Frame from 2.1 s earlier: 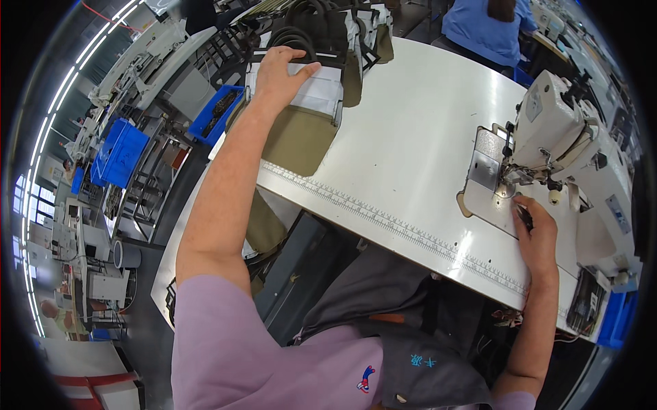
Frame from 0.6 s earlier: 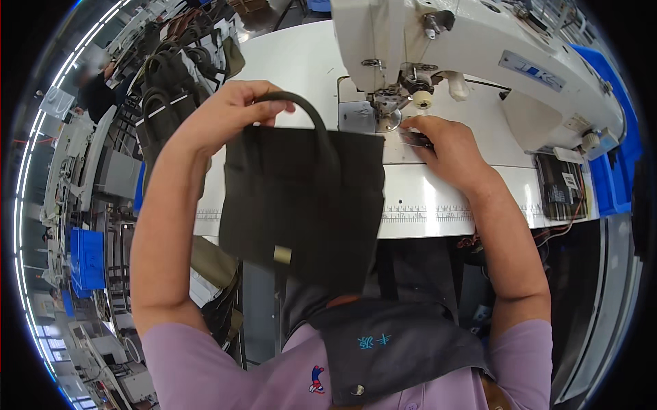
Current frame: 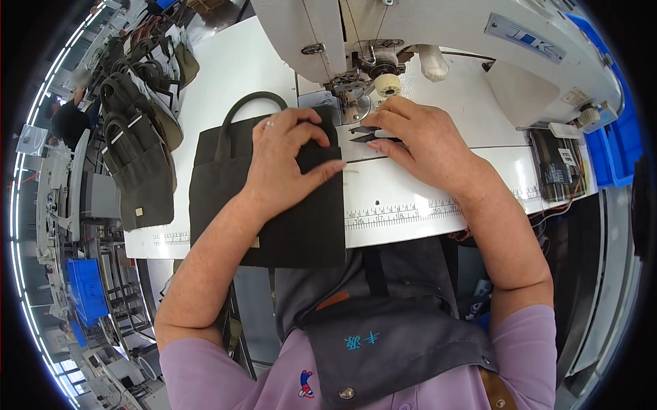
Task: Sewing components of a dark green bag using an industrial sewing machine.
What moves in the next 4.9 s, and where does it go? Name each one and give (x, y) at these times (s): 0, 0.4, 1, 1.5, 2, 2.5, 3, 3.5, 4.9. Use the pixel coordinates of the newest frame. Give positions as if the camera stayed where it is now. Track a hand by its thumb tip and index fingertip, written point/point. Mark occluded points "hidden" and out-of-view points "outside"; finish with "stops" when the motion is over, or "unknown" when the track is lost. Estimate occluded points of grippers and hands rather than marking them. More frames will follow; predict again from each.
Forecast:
dark green bag with handles: (267, 190) (277, 187) stops
black thread snips: (372, 133) (367, 140) (361, 141) (361, 141) (359, 142) (356, 144) (358, 144) (363, 139) (361, 137)
left hand: (335, 168)/(319, 145) (343, 161)/(329, 144) (336, 150)/(329, 145) (335, 149)/(328, 146) (335, 152)/(330, 145) (330, 154)/(326, 146) (335, 146)/(325, 143) (338, 146)/(328, 143) (337, 170)/(340, 140)
right hand: (374, 143)/(371, 123) (373, 146)/(370, 135) (377, 146)/(374, 139) (375, 145)/(376, 140) (370, 149)/(369, 139) (370, 147)/(371, 142) (375, 149)/(378, 145) (371, 142)/(375, 137) (368, 144)/(375, 136)

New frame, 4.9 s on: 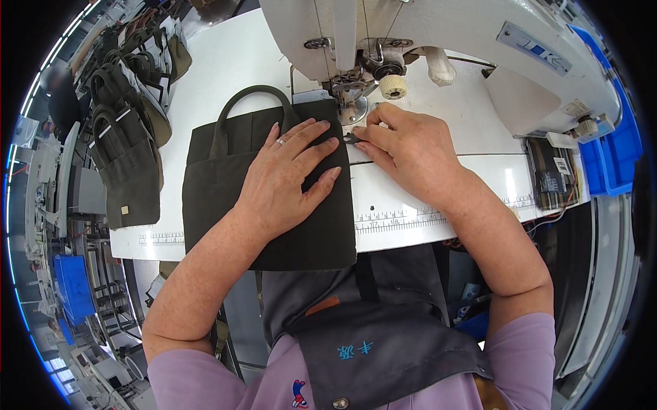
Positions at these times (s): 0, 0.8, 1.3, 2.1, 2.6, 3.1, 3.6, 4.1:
dark green bag with handles: (269, 189) (272, 162) (274, 158) (269, 153) (268, 150) (268, 155) (270, 147) (269, 147)
black thread snips: (356, 138) (371, 123) (366, 135) (368, 130) (421, 71) (416, 69) (406, 97) (370, 116)
left hand: (330, 172)/(334, 141) (332, 136)/(331, 111) (334, 134)/(333, 109) (331, 128)/(331, 104) (332, 127)/(330, 103) (330, 137)/(333, 110) (331, 126)/(330, 102) (312, 115)/(321, 97)
right hand: (363, 147)/(370, 138) (366, 129)/(356, 112) (369, 140)/(354, 119) (372, 138)/(356, 110) (394, 65)/(386, 74) (394, 66)/(382, 72) (377, 89)/(379, 97) (370, 121)/(369, 101)

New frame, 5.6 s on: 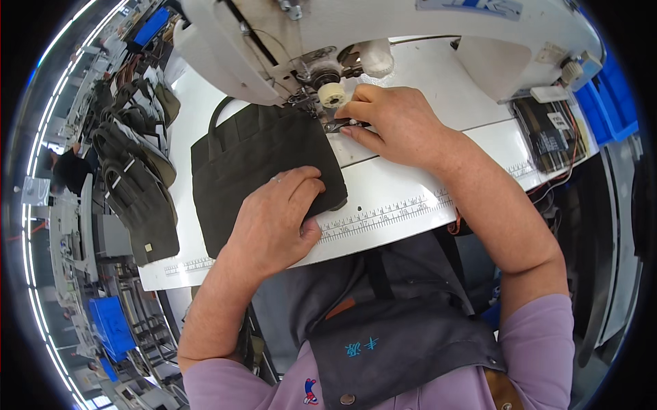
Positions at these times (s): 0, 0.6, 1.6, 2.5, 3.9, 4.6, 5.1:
dark green bag with handles: (265, 169) (266, 172) (266, 170) (268, 173) (261, 171) (254, 150) (254, 154)
black thread snips: (345, 125) (330, 126) (327, 129) (323, 125) (355, 155) (353, 136) (370, 179)
left hand: (312, 219)/(317, 191) (276, 180)/(265, 183) (330, 212)/(312, 130) (293, 194)/(316, 151) (328, 208)/(325, 145) (320, 178)/(321, 126) (323, 190)/(327, 181)
right hand: (348, 130)/(351, 118) (337, 132)/(339, 130) (347, 129)/(345, 129) (335, 134)/(342, 126) (358, 154)/(340, 141) (361, 142)/(341, 120) (364, 184)/(348, 174)

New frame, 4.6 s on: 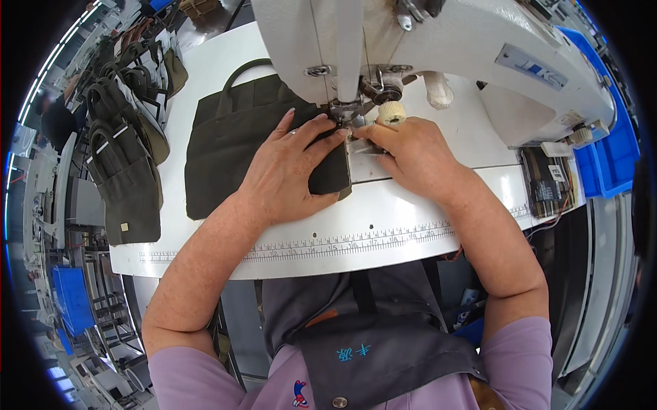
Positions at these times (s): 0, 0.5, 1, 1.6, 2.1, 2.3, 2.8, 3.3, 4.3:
dark green bag with handles: (265, 142) (270, 148) (264, 148) (262, 147) (261, 142) (257, 128) (246, 113) (269, 212) (284, 218)
black thread snips: (370, 150) (383, 196) (382, 191) (373, 208) (382, 192) (378, 172) (369, 156) stops
left hand: (328, 185)/(342, 133) (332, 199)/(339, 191) (330, 200)/(334, 190) (319, 192)/(333, 177) (308, 194)/(337, 181) (302, 169)/(335, 157) (291, 131)/(327, 120) (323, 166)/(336, 138) (335, 165)/(333, 132)
right hand: (375, 157)/(360, 131) (375, 201)/(361, 187) (366, 198)/(356, 181) (361, 185)/(353, 179) (363, 190)/(360, 180) (366, 176)/(356, 162) (366, 160)/(352, 132) stops

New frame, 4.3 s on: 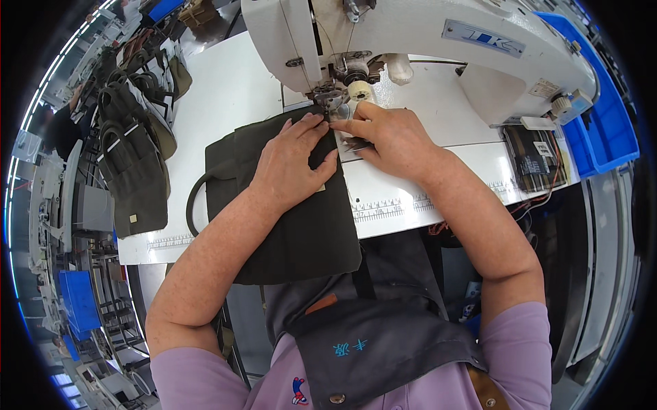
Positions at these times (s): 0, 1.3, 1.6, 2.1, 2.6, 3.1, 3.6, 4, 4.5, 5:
dark green bag with handles: (281, 197) (279, 174) stops
black thread snips: (356, 143) (559, 169) (554, 157) (548, 139) (540, 122) (542, 124) (560, 193) (570, 197) (555, 190) (556, 188)
plaid pouch with white label: (535, 158) (514, 147) (521, 153) (515, 159) (511, 151) (513, 155) (527, 158) (533, 161) (526, 157) (523, 156)
left hand: (328, 152)/(325, 123) (485, 165)/(483, 153) (498, 133)/(483, 126) (499, 126)/(482, 125) (491, 126)/(481, 121) (486, 134)/(483, 128) (484, 135)/(484, 125) (499, 171)/(504, 149) (496, 179)/(498, 134) (494, 180)/(501, 130)
right hand: (358, 148)/(341, 126) (557, 161)/(556, 157) (546, 128)/(544, 144) (534, 128)/(534, 132) (532, 118)/(533, 119) (530, 121)/(532, 120) (556, 192)/(556, 174) (562, 192)/(568, 181) (543, 184)/(554, 173) (546, 180)/(551, 168)

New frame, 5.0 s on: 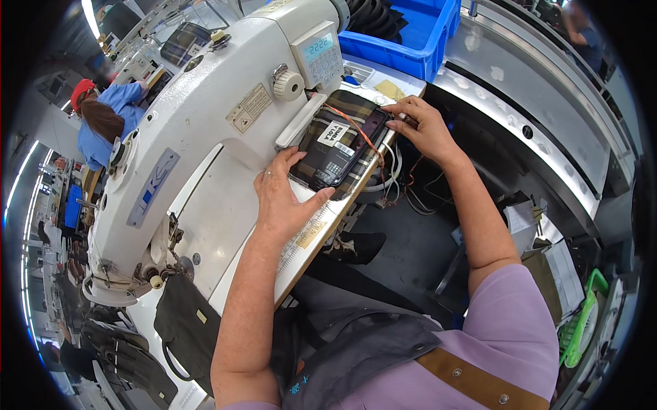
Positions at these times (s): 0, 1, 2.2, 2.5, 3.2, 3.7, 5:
dark green bag with handles: (189, 329) (189, 329) (201, 336) (200, 335) (200, 333) (198, 335) (182, 316)
black thread snips: (407, 119) (342, 308) (282, 327) (280, 329) (280, 333) (282, 359) (248, 326)
plaid pouch with white label: (338, 142) (326, 154) stops
left hand: (328, 195)/(296, 151) (265, 317)/(225, 278) (261, 357)/(244, 346) (254, 356)/(242, 349) (260, 352)/(254, 344) (253, 352)/(250, 347) (215, 300)/(199, 281)
right hand: (388, 126)/(384, 110) (334, 325)/(331, 317) (271, 348)/(263, 345) (265, 348)/(262, 347) (267, 349)/(273, 353) (267, 340)/(250, 339) (240, 316)/(235, 313)

